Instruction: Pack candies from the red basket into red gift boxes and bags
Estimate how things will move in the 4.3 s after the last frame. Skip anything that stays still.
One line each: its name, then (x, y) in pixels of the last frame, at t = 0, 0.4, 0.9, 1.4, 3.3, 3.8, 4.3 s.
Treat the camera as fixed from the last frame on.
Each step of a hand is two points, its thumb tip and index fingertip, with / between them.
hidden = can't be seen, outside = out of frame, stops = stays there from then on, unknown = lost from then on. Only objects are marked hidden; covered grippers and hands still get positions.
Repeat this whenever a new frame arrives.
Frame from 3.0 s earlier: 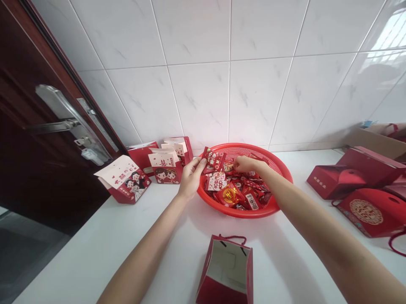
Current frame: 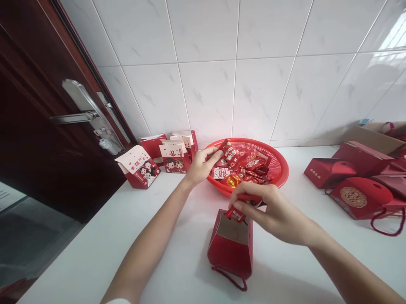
red gift box with rope handles: (231, 243) (231, 243) (233, 249) (235, 246) (236, 266) (233, 263) (236, 265)
red snack packet with green marks: (230, 155) (227, 176) (220, 175) (237, 189) (244, 240) (258, 258) (233, 224)
small red wrapped candies: (237, 212) (248, 212) (239, 234) (227, 261) stops
left hand: (225, 151)/(225, 159) (221, 170)/(215, 181) (212, 168)/(205, 180) (232, 187)/(231, 191) (232, 289)/(227, 243) (230, 287)/(226, 240) (235, 279)/(225, 242)
right hand: (235, 202)/(235, 212) (238, 222)/(235, 224) (225, 224)/(228, 230) (236, 204)/(229, 186) (249, 260)/(238, 253) (262, 279)/(257, 265) (232, 237)/(241, 230)

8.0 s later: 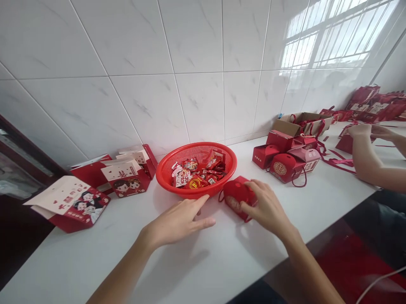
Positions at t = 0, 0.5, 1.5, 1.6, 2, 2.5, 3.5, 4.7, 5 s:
red gift box with rope handles: (240, 198) (277, 174) (289, 165) stops
gift bag with cartoon wedding couple: (71, 204) (71, 204) (71, 204) (71, 204) (71, 204) (75, 206) (188, 222) (193, 229) (193, 228)
left hand: (215, 219)/(210, 209) (212, 223)/(211, 209) (206, 224)/(205, 209) (206, 223)/(205, 209) (102, 161)/(100, 152) (88, 183)/(90, 182) (186, 193)/(192, 185) (186, 197)/(185, 206) (181, 180)/(183, 191)
right hand: (239, 198)/(240, 188) (276, 174)/(281, 167) (285, 165)/(295, 149) (284, 165)/(297, 146) (238, 200)/(228, 193) (212, 231)/(195, 233) (205, 206)/(197, 207) (223, 182)/(216, 183) (213, 154)/(211, 157)

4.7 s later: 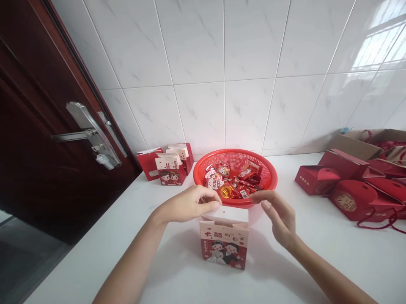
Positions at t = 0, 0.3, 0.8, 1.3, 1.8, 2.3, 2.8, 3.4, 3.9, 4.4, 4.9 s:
bunch of red and white candy packets: hidden hidden hidden (245, 178) (230, 170) (223, 166) (223, 170) (226, 167) (223, 169) stops
left hand: (223, 205)/(219, 213) (220, 186)/(219, 197) (220, 184)/(218, 196) (219, 184)/(217, 197) (235, 173)/(232, 171) (228, 167)/(227, 165) (218, 171)/(220, 168) (226, 171)/(225, 168) (226, 165)/(223, 168) stops
right hand: (264, 200)/(254, 199) (253, 165)/(250, 167) (244, 190)/(237, 182) (244, 188)/(242, 186) (232, 162)/(237, 172) (231, 167)/(230, 164) (233, 167)/(230, 164) (234, 164)/(233, 163) (235, 173)/(223, 163) (239, 191)/(233, 183) (239, 166)/(238, 167)

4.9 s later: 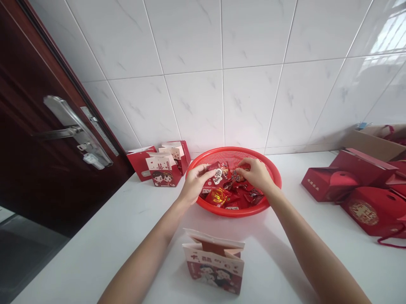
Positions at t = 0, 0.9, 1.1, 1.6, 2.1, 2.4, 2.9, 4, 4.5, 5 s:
right hand: (237, 169)/(237, 170) (241, 171)/(242, 172) (239, 165)/(239, 165) (244, 208)/(242, 210) (232, 176)/(235, 181) (234, 163)/(238, 167) (238, 162)/(239, 164) (244, 175)/(235, 177) (249, 202)/(245, 195) (250, 201)/(244, 193)

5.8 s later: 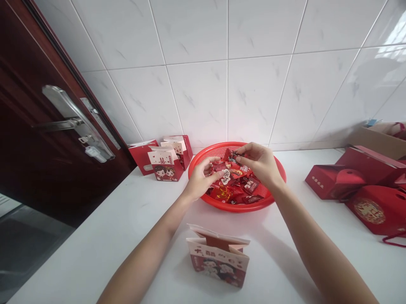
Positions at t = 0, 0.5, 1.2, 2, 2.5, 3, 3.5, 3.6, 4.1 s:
left hand: (226, 173)/(221, 161) (230, 176)/(229, 167) (220, 164)/(220, 161) (224, 167)/(222, 167) (223, 165)/(222, 161) stops
right hand: (234, 159)/(238, 156) (230, 166)/(227, 165) (241, 166)/(236, 167) (245, 187)/(230, 174) (242, 177)/(243, 183) (246, 183)/(233, 182) (243, 177)/(235, 178) stops

